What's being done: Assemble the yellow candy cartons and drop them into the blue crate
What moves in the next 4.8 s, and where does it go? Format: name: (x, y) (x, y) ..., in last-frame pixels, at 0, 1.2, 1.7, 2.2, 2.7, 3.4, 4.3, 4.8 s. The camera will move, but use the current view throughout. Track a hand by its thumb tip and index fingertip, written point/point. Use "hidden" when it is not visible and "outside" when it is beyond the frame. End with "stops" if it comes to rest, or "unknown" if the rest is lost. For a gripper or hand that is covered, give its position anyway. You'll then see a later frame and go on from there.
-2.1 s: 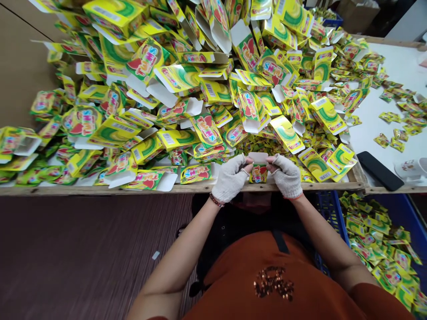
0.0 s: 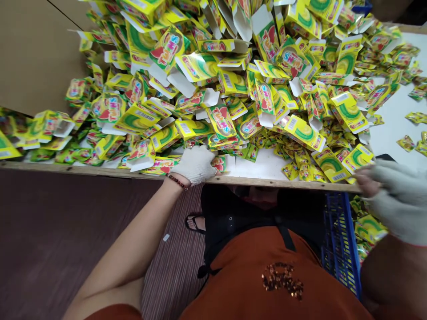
yellow candy carton: (218, 164) (262, 166) (263, 167) (264, 169) hidden hidden hidden hidden
yellow candy carton: (161, 165) (161, 165) (161, 165) (161, 165) (173, 164) (270, 168) stops
left hand: (217, 169)/(212, 161) (260, 160)/(258, 150) (259, 160)/(262, 159) (253, 171)/(260, 161) (180, 170)/(179, 162) (267, 163)/(266, 153) (266, 157)/(265, 161) (262, 173)/(268, 166)
right hand: (341, 179)/(339, 182) (269, 160)/(265, 155) (266, 160)/(262, 162) (281, 164)/(275, 160) unknown

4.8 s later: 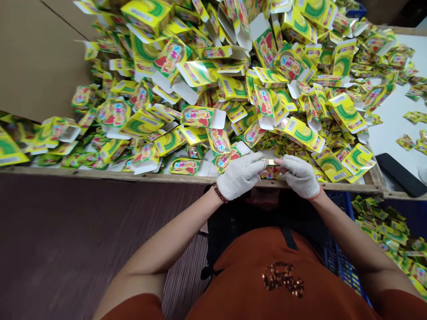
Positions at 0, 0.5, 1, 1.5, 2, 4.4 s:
yellow candy carton: (185, 166) (191, 167) (251, 167) (268, 167) (264, 168) hidden
left hand: (263, 173)/(268, 167) (196, 166)/(192, 160) (241, 169)/(249, 157) (265, 164)/(267, 157) (260, 162)/(261, 160) unknown
right hand: (280, 168)/(273, 162) (377, 157)/(343, 162) (271, 173)/(280, 163) (279, 163)/(276, 161) (271, 163)/(266, 163) (261, 172)/(262, 168)

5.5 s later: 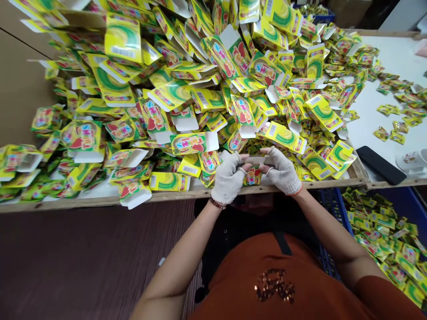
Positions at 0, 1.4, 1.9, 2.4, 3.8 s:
bunch of small candy packets: hidden hidden hidden (286, 171) (273, 171)
left hand: (249, 164)/(247, 155) (260, 170)/(259, 173) (269, 164)/(267, 161) (263, 159)/(261, 163) (267, 168)/(258, 168)
right hand: (260, 166)/(256, 158) (381, 170)/(349, 160) (288, 174)/(286, 167) (292, 169)/(293, 172) (281, 163)/(281, 168)

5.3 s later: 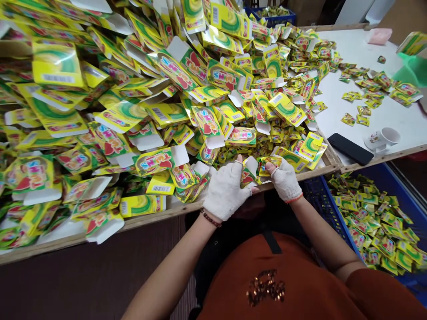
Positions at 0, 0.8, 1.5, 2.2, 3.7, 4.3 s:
yellow candy carton: (248, 172) (247, 177) (247, 178) (241, 174) (239, 178) hidden
bunch of small candy packets: (266, 166) (255, 169) (256, 171) hidden hidden hidden
left hand: (247, 180)/(240, 159) (243, 184)/(241, 169) (244, 183)/(243, 165) (238, 174)/(234, 162) (234, 173)/(236, 175) (227, 173)/(230, 173)
right hand: (266, 161)/(266, 161) (253, 167)/(256, 169) (258, 173)/(260, 179) (249, 173)/(245, 173) (244, 171)/(240, 172) (332, 143)/(302, 138)

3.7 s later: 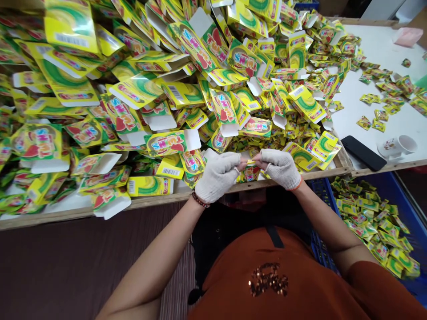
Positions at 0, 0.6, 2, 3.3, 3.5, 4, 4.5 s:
yellow candy carton: (167, 143) (167, 143) (167, 143) (167, 143) (167, 143) (167, 143) (178, 139)
left hand: (246, 165)/(248, 167) (237, 164)/(240, 164) (249, 161)/(243, 161) (255, 161)/(245, 158) (255, 162)/(246, 159) (256, 160)/(251, 155) (176, 152)/(176, 132)
right hand: (256, 163)/(251, 165) (354, 144)/(321, 136) (253, 167)/(258, 161) (258, 159)/(259, 165) (258, 158)/(262, 163) (256, 156)/(256, 156) (259, 155)/(262, 154)

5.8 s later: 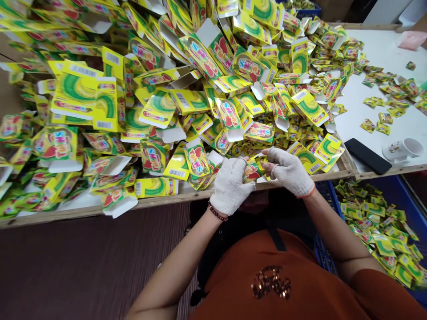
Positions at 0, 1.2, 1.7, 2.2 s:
left hand: (252, 178)/(249, 162) (255, 167)/(255, 164) (256, 160)/(253, 150) (258, 162)/(258, 163)

